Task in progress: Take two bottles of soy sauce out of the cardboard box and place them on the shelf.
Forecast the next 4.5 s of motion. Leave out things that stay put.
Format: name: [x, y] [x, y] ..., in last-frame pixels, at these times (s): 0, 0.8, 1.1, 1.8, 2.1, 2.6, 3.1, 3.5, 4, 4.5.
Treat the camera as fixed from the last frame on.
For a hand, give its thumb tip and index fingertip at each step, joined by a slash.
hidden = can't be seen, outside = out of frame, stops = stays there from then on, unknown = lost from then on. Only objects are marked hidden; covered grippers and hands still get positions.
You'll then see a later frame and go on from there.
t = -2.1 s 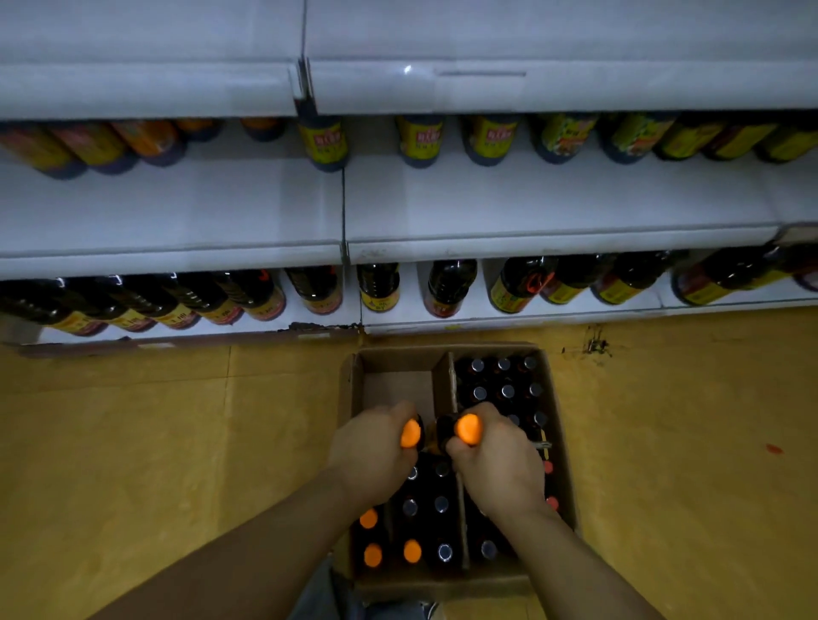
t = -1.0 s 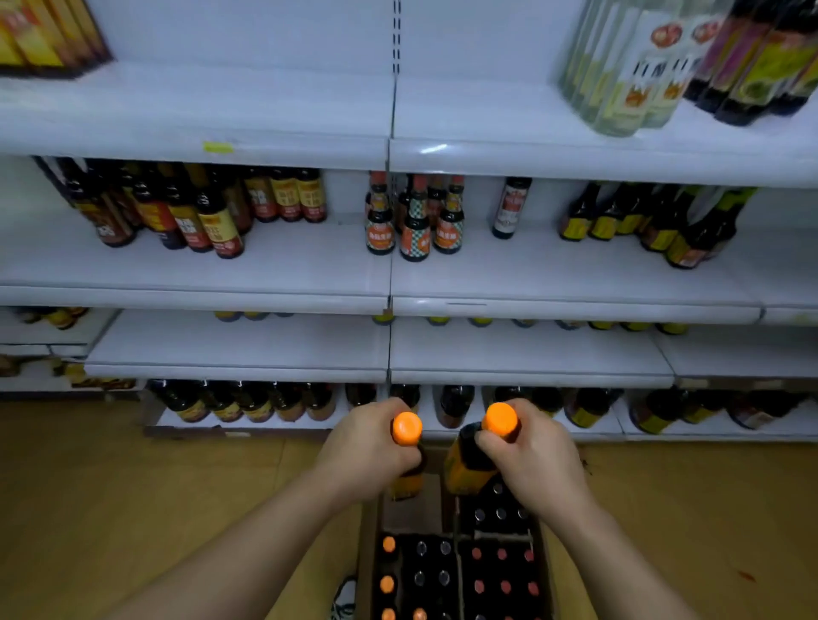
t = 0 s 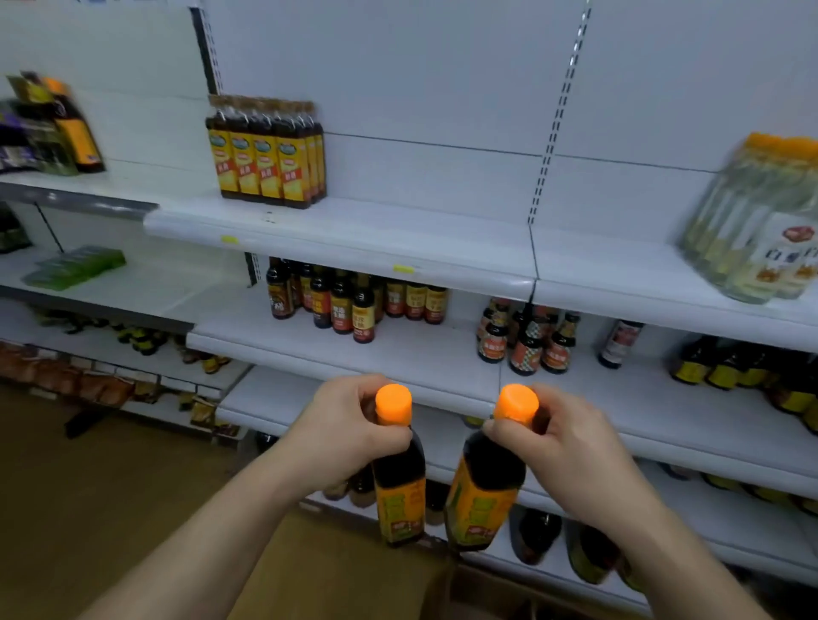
orange-capped soy sauce bottle: [400, 476] [136, 360] [151, 309] [270, 179] [293, 158] [298, 142] [299, 148] [307, 152] [311, 156] [318, 162]
orange-capped soy sauce bottle: [488, 478] [239, 347] [240, 296] [337, 177] [355, 156] [351, 152] [340, 157] [341, 156] [340, 158] [348, 166]
left hand: [408, 432]/[386, 427] [173, 294]/[147, 294] [183, 241]/[164, 245] [287, 133]/[264, 134] [304, 108]/[287, 110] [305, 92]/[299, 99] [313, 108]/[306, 111] [320, 116]/[309, 118] [325, 119]/[314, 120] [315, 177]/[315, 166]
right hand: [489, 420]/[527, 438] [246, 253]/[290, 277] [242, 212]/[278, 233] [326, 109]/[358, 126] [348, 85]/[372, 102] [353, 90]/[368, 103] [345, 105]/[358, 114] [343, 107]/[355, 116] [336, 115]/[355, 127] [336, 176]/[364, 164]

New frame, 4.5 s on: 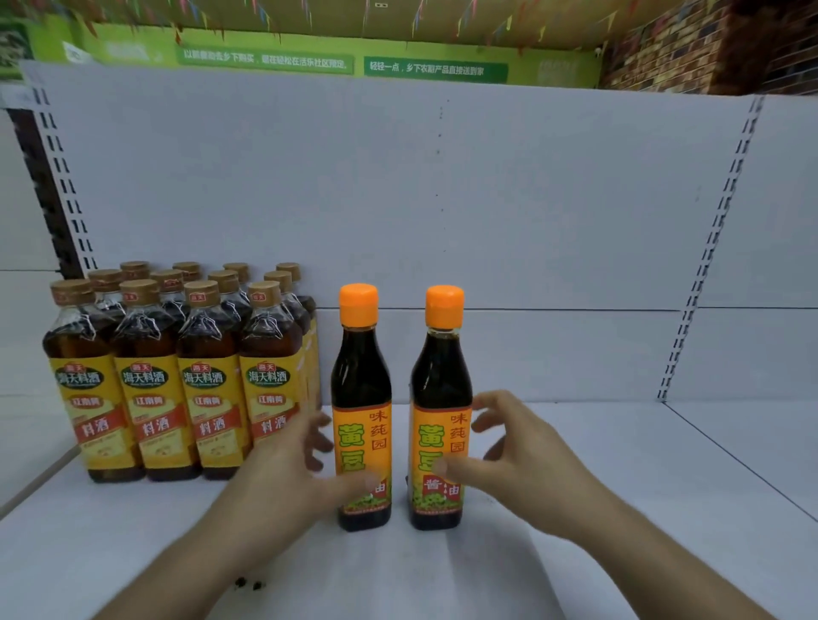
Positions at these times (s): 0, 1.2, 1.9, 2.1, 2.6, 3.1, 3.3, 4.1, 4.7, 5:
orange-capped soy sauce bottle: [362, 415] [364, 404] [362, 371] [362, 362] [360, 350] stops
orange-capped soy sauce bottle: [440, 417] [420, 405] [409, 372] [406, 362] [401, 347] stops
left hand: [384, 477]/[339, 407] [372, 460]/[354, 434] [370, 423]/[356, 416] [371, 411]/[355, 404] [372, 407]/[350, 391] [369, 402]/[345, 386] [369, 399]/[346, 385] [378, 411]/[342, 402] [376, 434]/[346, 425] [371, 464]/[350, 449]
right hand: [432, 461]/[462, 398] [412, 456]/[436, 409] [401, 412]/[423, 379] [399, 399]/[420, 368] [393, 382]/[409, 358] [392, 379]/[405, 360] [391, 379]/[404, 359] [407, 401]/[428, 381] [420, 412]/[425, 409] [431, 451]/[441, 450]

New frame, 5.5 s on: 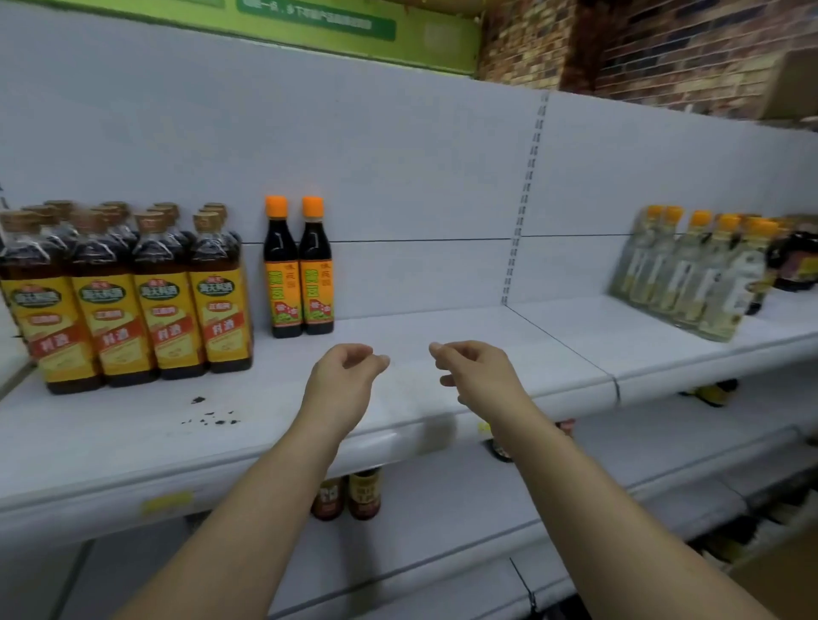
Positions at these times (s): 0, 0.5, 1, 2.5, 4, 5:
left hand: [379, 353]/[369, 347] [539, 388]/[523, 379] [745, 445]/[717, 437] outside outside outside
right hand: [435, 342]/[437, 352] [603, 384]/[597, 395] outside/[812, 454] outside outside outside

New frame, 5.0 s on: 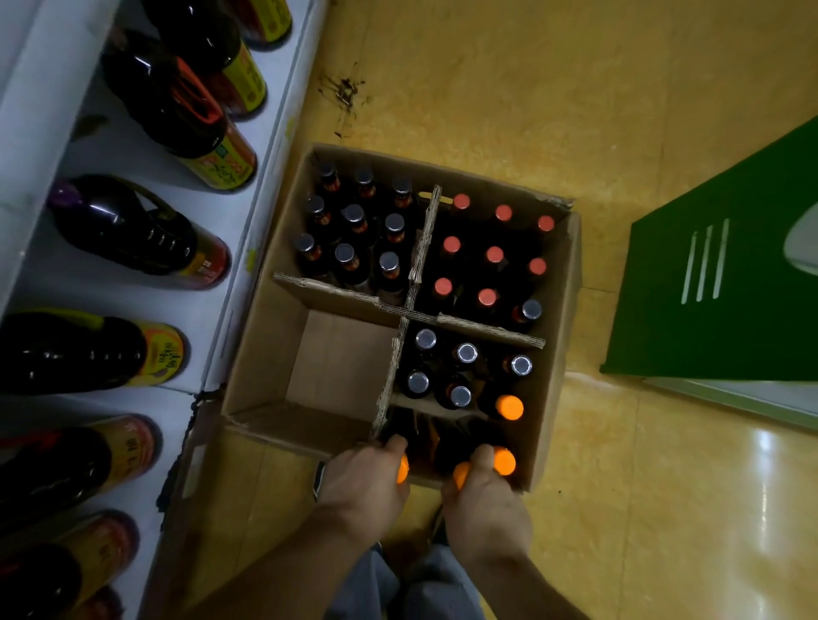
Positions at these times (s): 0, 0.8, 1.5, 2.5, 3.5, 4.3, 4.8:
orange-capped soy sauce bottle: [400, 445] [409, 467] [401, 511] hidden hidden hidden hidden
orange-capped soy sauce bottle: [452, 454] [473, 480] [489, 527] hidden hidden hidden hidden
left hand: [409, 470]/[411, 429] [419, 492]/[411, 452] [406, 540]/[401, 483] unknown
right hand: [451, 466]/[472, 450] [473, 497]/[503, 468] [492, 555]/[532, 510] unknown

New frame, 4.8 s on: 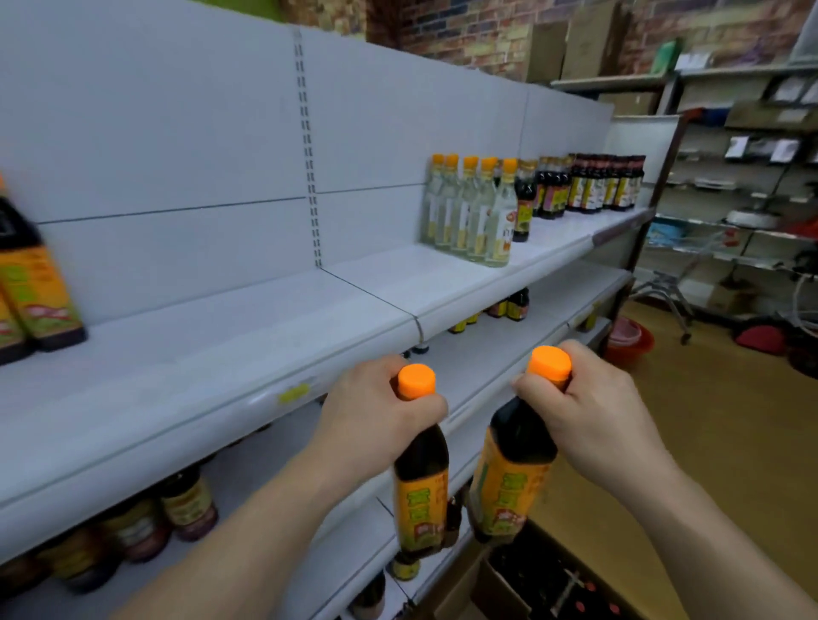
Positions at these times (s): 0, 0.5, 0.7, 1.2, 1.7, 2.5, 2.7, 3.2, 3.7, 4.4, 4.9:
orange-capped soy sauce bottle: [421, 476] [246, 485] [175, 470] [86, 376] [139, 282] [65, 289] [54, 291] [50, 295] [63, 309] [55, 304] [28, 303]
orange-capped soy sauce bottle: [516, 456] [377, 449] [314, 428] [238, 329] [235, 251] [173, 267] [151, 271] [132, 281] [141, 287] [126, 288] [98, 287]
left hand: [441, 399]/[400, 402] [276, 354]/[222, 379] [202, 319]/[135, 348] [84, 218]/[14, 249] [101, 148]/[47, 169] [29, 168]/outside [35, 183]/outside [53, 194]/[23, 221] [95, 317]/[44, 292] [83, 315]/[46, 300] [52, 315]/[26, 300]
right hand: [511, 372]/[552, 392] [362, 322]/[419, 341] [291, 291]/[355, 308] [188, 182]/[251, 208] [173, 132]/[227, 154] [115, 165]/[157, 180] [96, 173]/[138, 185] [72, 196]/[125, 210] [132, 318]/[140, 279] [116, 319]/[131, 281] [88, 314]/[106, 282]

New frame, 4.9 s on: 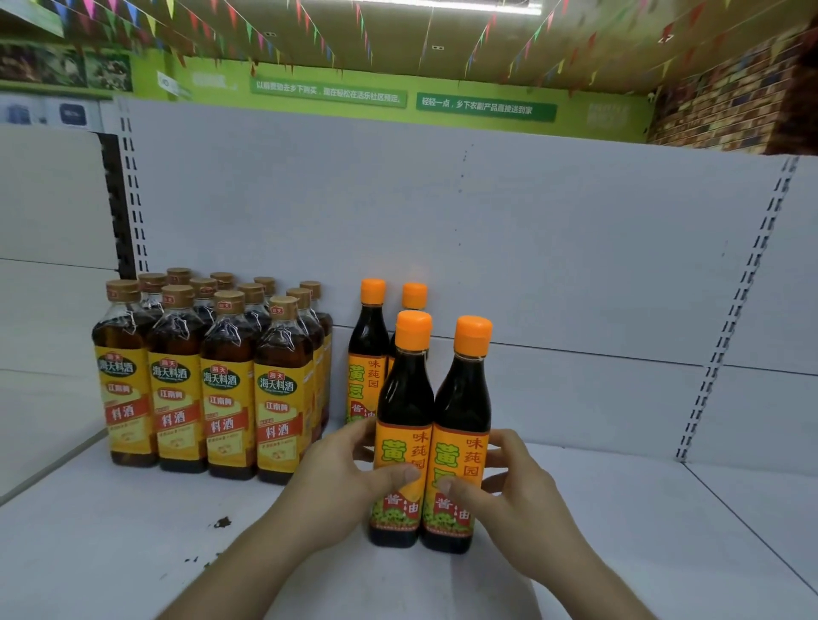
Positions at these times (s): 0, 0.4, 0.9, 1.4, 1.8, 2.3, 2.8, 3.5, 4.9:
orange-capped soy sauce bottle: [403, 437] [386, 415] [385, 398] [387, 391] [387, 389] [386, 388] [386, 387] [371, 384] [353, 380]
orange-capped soy sauce bottle: [459, 441] [436, 419] [431, 402] [441, 390] [444, 388] [444, 387] [429, 391] [414, 390] [402, 388]
left hand: [415, 464]/[402, 429] [396, 436]/[386, 414] [393, 415]/[384, 400] [394, 408]/[384, 391] [393, 405]/[379, 388] [393, 404]/[380, 387] [391, 403]/[381, 387] [378, 404]/[368, 387] [355, 443]/[347, 412]
right hand: [441, 473]/[466, 435] [418, 449]/[447, 415] [418, 429]/[442, 397] [430, 414]/[450, 388] [435, 412]/[452, 386] [435, 414]/[453, 388] [419, 420]/[438, 392] [406, 418]/[424, 392] [395, 426]/[427, 424]

